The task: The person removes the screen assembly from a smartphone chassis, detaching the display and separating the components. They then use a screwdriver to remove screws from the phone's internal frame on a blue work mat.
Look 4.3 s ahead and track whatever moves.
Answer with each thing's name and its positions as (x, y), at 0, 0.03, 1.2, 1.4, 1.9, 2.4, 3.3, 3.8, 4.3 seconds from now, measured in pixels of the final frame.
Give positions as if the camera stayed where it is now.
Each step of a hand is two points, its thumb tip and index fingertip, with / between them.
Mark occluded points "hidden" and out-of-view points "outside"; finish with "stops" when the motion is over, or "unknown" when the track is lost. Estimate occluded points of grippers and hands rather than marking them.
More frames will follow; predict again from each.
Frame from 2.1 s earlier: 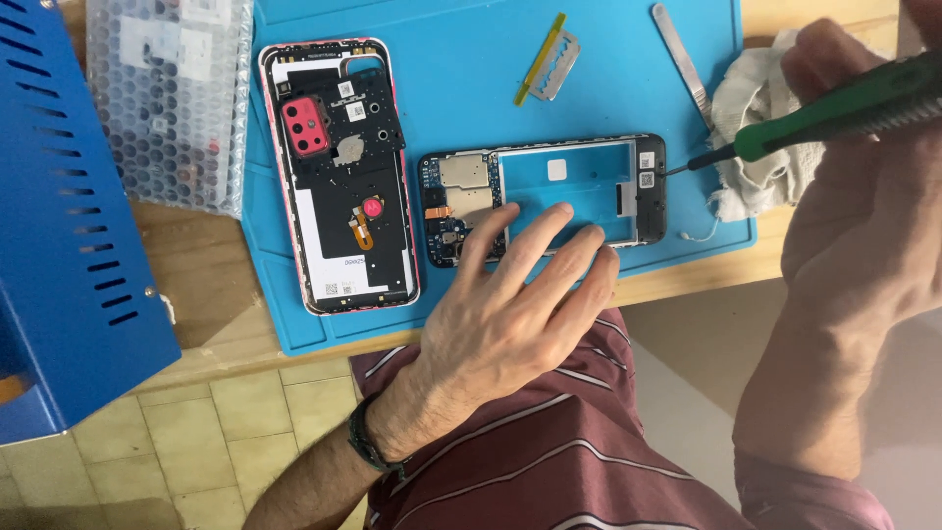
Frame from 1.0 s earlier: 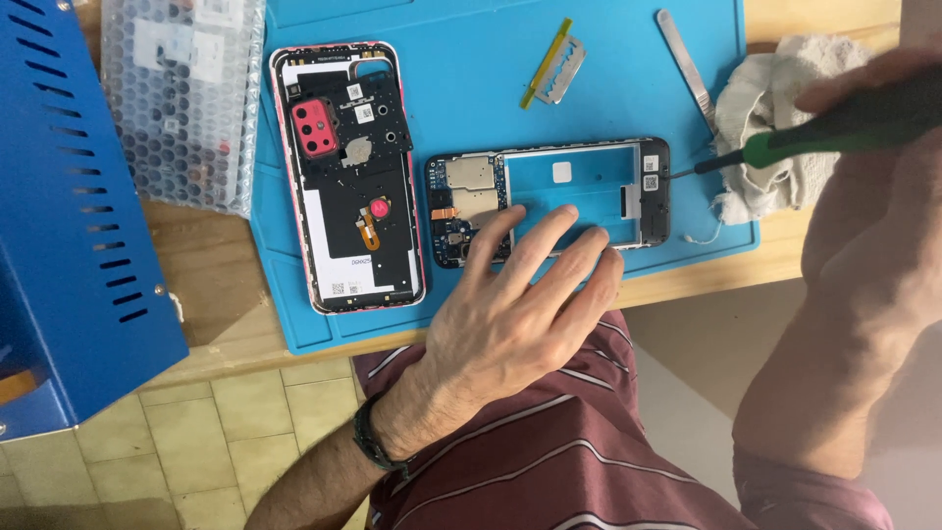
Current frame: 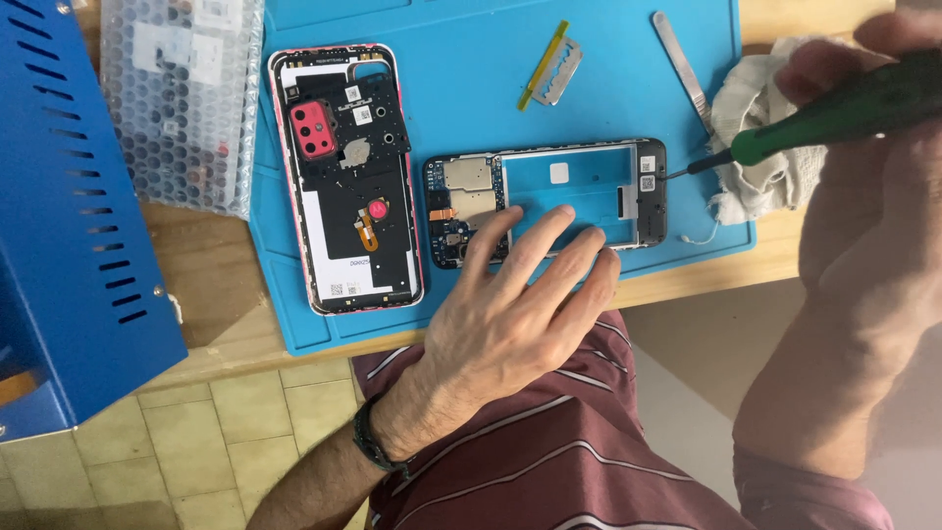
green and black screwdriver: (814, 125) (814, 121) (816, 121) (817, 122) (816, 126) (820, 131) (842, 142) (810, 123) (810, 125)
left hand: (610, 265)/(607, 262) (611, 265)/(608, 262) (610, 265)/(606, 259) (612, 263)/(609, 261) (612, 263)/(609, 261) (613, 262)/(609, 262) (664, 228)/(628, 215) (654, 269)/(651, 231) (654, 275)/(645, 238)
right hand: (927, 124)/(887, 45) (928, 130)/(895, 39) (934, 150)/(939, 16) (936, 107)/(894, 19) (917, 124)/(886, 68) (839, 121)/(834, 105) (923, 122)/(894, 125) (904, 81)/(891, 56) (904, 86)/(881, 59)

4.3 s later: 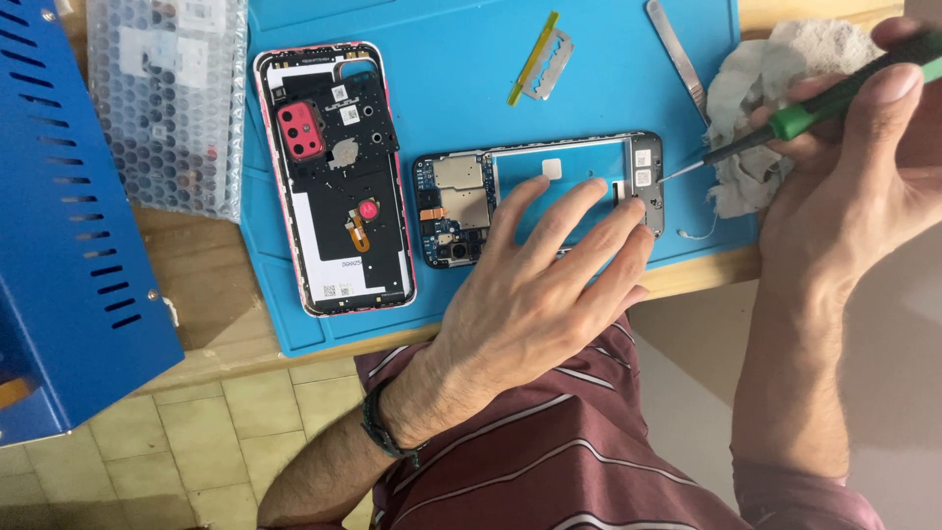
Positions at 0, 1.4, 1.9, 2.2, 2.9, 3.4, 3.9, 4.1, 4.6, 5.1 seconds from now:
green and black screwdriver: (810, 113) (817, 76) (808, 69) (757, 104) (785, 67) (802, 59) (806, 79) (796, 56) (809, 51) (808, 55)
left hand: (649, 272)/(638, 234) (430, 211)/(419, 225) (409, 223)/(393, 217) (601, 273)/(592, 250) (613, 281)/(592, 245) stops
right hand: (908, 70)/(885, 42) (928, 30)/(878, 28) (911, 27)/(832, 45) (778, 149)/(792, 45) (931, 51)/outside (935, 36)/outside (892, 56)/(910, 18) outside outside (923, 33)/outside

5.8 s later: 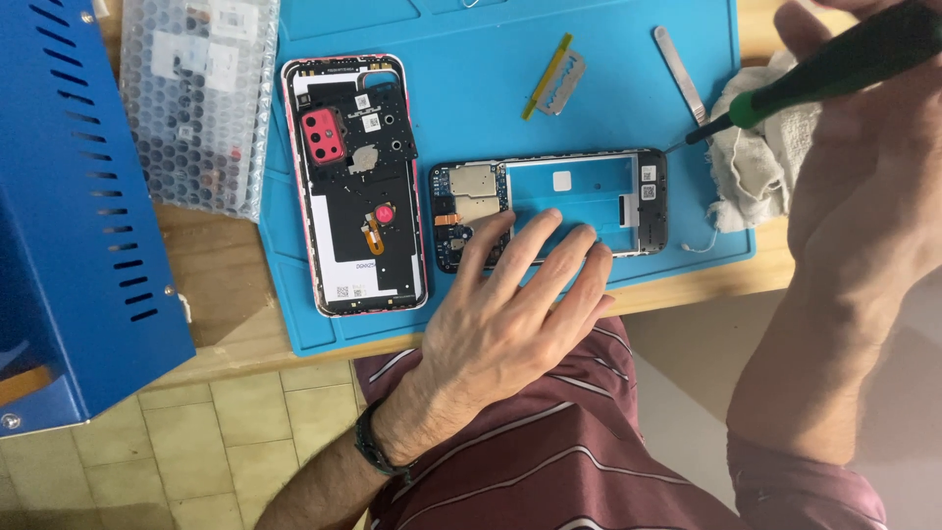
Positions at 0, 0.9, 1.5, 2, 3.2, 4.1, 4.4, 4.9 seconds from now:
green and black screwdriver: (807, 81) (804, 82) (804, 90) (816, 64) (814, 81) (804, 101) stops
left hand: (619, 285)/(598, 256) (620, 284)/(599, 255) (619, 284)/(600, 256) (620, 286)/(600, 254) (412, 212)/(397, 233) (634, 303)/(621, 244) (633, 301)/(614, 247) (628, 300)/(611, 247)
right hand: (926, 67)/outside (895, 93)/(848, 38) (923, 94)/(889, 7) (835, 73)/(813, 21) (897, 43)/(891, 20) (793, 89)/(846, 36) (830, 95)/(777, 90) (835, 89)/(771, 92)

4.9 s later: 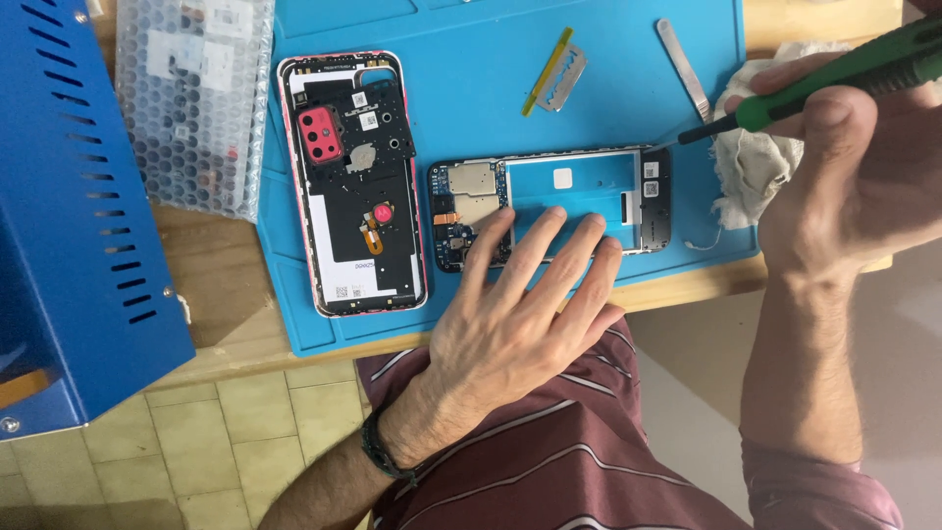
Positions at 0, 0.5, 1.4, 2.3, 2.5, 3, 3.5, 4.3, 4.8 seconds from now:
green and black screwdriver: (807, 94) (762, 109) (777, 104) (777, 78) (785, 95) (778, 79) (786, 61) (781, 81) (784, 86)
right hand: (842, 82)/(775, 86) (802, 174)/(875, 54) (881, 110)/(866, 45) (895, 64)/outside (835, 82)/(887, 21) (928, 82)/outside (926, 55)/outside (876, 78)/(884, 23) (894, 86)/(887, 19)

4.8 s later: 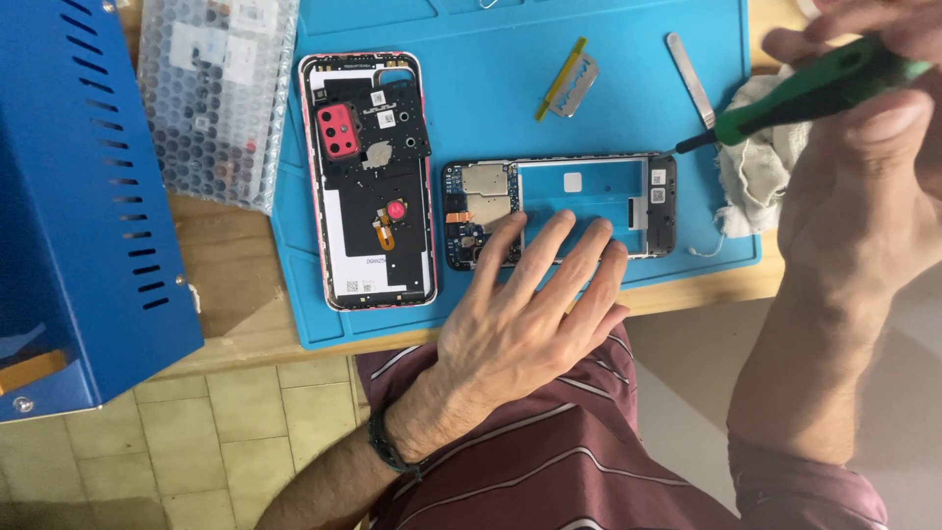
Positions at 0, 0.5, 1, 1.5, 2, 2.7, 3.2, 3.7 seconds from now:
green and black screwdriver: (795, 99) (784, 93) (807, 80) (794, 89) (798, 95) (816, 90) (799, 119) (901, 154)
left hand: (632, 299)/(615, 250) (631, 299)/(615, 251) (633, 300)/(619, 250) (632, 299)/(615, 251) (631, 299)/(616, 251) (632, 299)/(618, 249) (650, 198)/(599, 222) (404, 216)/(379, 238)
right hand: (900, 101)/(893, 39) (915, 79)/(878, 2) (922, 60)/(852, 16) (871, 113)/(890, 18) (912, 81)/(883, 1) (931, 52)/(919, 15) (900, 85)/(866, 48) outside

